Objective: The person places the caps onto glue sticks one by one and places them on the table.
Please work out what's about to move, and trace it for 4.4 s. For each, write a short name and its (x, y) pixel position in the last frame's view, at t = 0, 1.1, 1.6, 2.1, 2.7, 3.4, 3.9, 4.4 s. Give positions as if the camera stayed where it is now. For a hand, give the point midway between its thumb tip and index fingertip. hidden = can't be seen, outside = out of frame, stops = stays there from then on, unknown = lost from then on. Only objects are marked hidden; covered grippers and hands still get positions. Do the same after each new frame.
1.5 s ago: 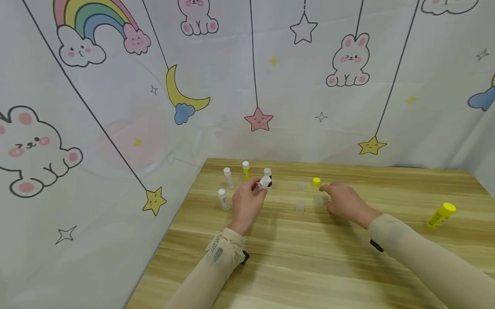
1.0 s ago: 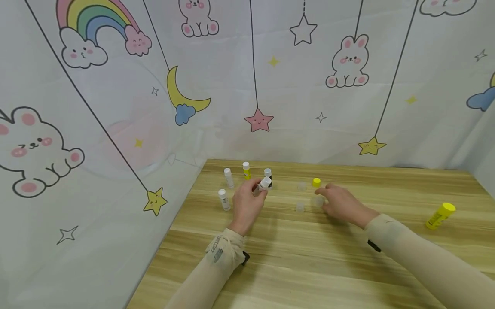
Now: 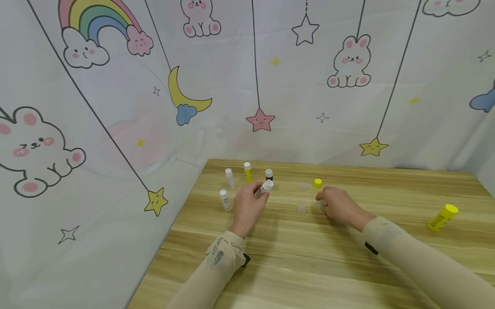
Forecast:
white glue stick: (265, 187) (269, 188) (270, 188) (272, 188) (273, 188) (278, 188) stops
clear plastic cap: (321, 203) (326, 196) (328, 193) (328, 190) (325, 187) (320, 185) stops
left hand: (263, 188) (265, 188) (267, 188) (269, 188) (271, 188) (275, 189) stops
right hand: (314, 202) (319, 197) (320, 193) (319, 190) (316, 188) (312, 184) stops

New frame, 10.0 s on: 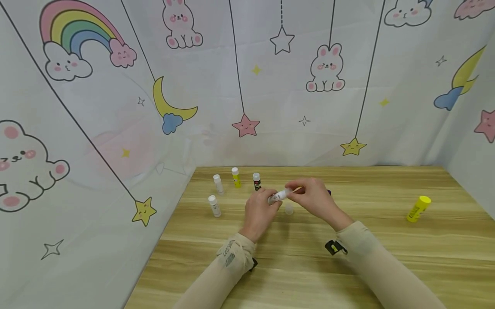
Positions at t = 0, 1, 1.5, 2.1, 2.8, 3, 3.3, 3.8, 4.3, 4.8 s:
white glue stick: (278, 197) (279, 197) (279, 196) (279, 194) (280, 197) (282, 200) (283, 204) (286, 209) (291, 211) (297, 213)
clear plastic cap: (287, 191) (288, 193) (286, 192) (285, 189) (287, 192) (289, 194) (291, 198) (294, 203) (300, 203) (306, 205)
left hand: (275, 197) (276, 198) (276, 198) (277, 196) (271, 195) (270, 196) (267, 196) (262, 194) (255, 194) (242, 193)
right hand: (280, 191) (280, 192) (279, 191) (279, 189) (279, 191) (281, 193) (283, 195) (288, 199) (293, 202) (298, 204)

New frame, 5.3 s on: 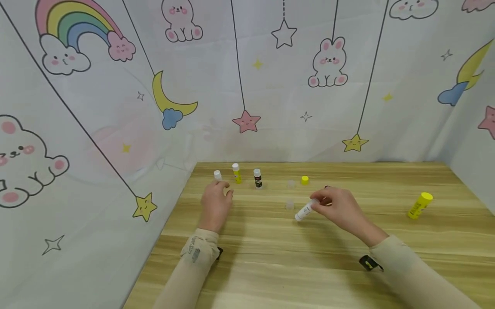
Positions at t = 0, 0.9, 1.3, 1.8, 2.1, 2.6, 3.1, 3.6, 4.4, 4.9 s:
white glue stick: (304, 211) (309, 214) (312, 216) (320, 217) (325, 217) (334, 217) (343, 216) (356, 213) (376, 210) (386, 207)
clear plastic cap: (313, 203) (319, 205) (322, 207) (330, 208) (335, 209) (344, 209) (353, 208) (366, 205) (385, 202) (396, 199)
white glue stick: (214, 202) (214, 202) (214, 202) (214, 202) (213, 196) (213, 198) (212, 197) (214, 194) (217, 192) (219, 190)
left hand: (228, 188) (220, 190) (219, 188) (216, 190) (214, 192) (213, 197) (214, 199) (215, 197) (217, 193) (218, 192)
right hand: (305, 202) (310, 204) (313, 206) (321, 206) (326, 206) (336, 207) (344, 206) (356, 203) (373, 199) (383, 197)

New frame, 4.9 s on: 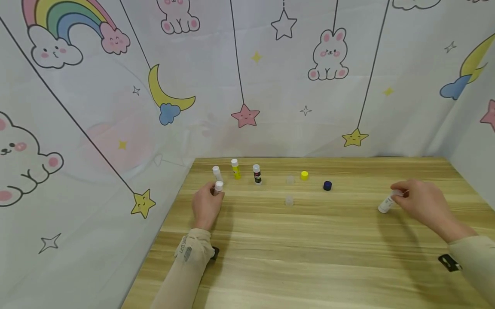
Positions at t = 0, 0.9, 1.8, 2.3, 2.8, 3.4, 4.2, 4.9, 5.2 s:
white glue stick: (218, 187) (221, 186) (224, 184) (228, 183) (233, 182) (240, 178) (245, 178) (247, 176) (250, 176)
left hand: (217, 188) (221, 185) (223, 184) (226, 185) (231, 182) (238, 179) (242, 178) (245, 177) (247, 177)
right hand: (383, 192) (391, 189) (385, 179) (359, 178) (335, 183) (311, 187) (291, 193) (280, 200) (280, 197)

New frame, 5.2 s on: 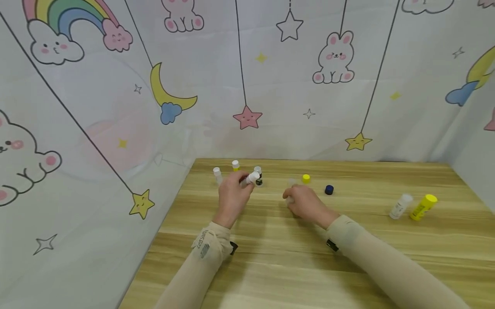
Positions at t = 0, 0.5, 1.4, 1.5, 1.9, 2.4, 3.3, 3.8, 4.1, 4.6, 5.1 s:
white glue stick: (251, 179) (256, 177) (263, 179) (264, 179) (267, 180) (268, 180) (272, 181) (274, 182) (275, 183) (278, 185) (279, 185)
clear plastic cap: (289, 201) (292, 191) (298, 182) (298, 182) (301, 180) (301, 177) (303, 175) (301, 176) (299, 177) stops
left hand: (249, 179) (253, 178) (260, 179) (261, 179) (264, 180) (265, 181) (269, 182) (271, 183) (272, 184) (274, 185) (276, 186)
right hand: (281, 200) (283, 191) (290, 182) (291, 181) (293, 178) (294, 176) (295, 174) (293, 174) (292, 174) (290, 175) (288, 177)

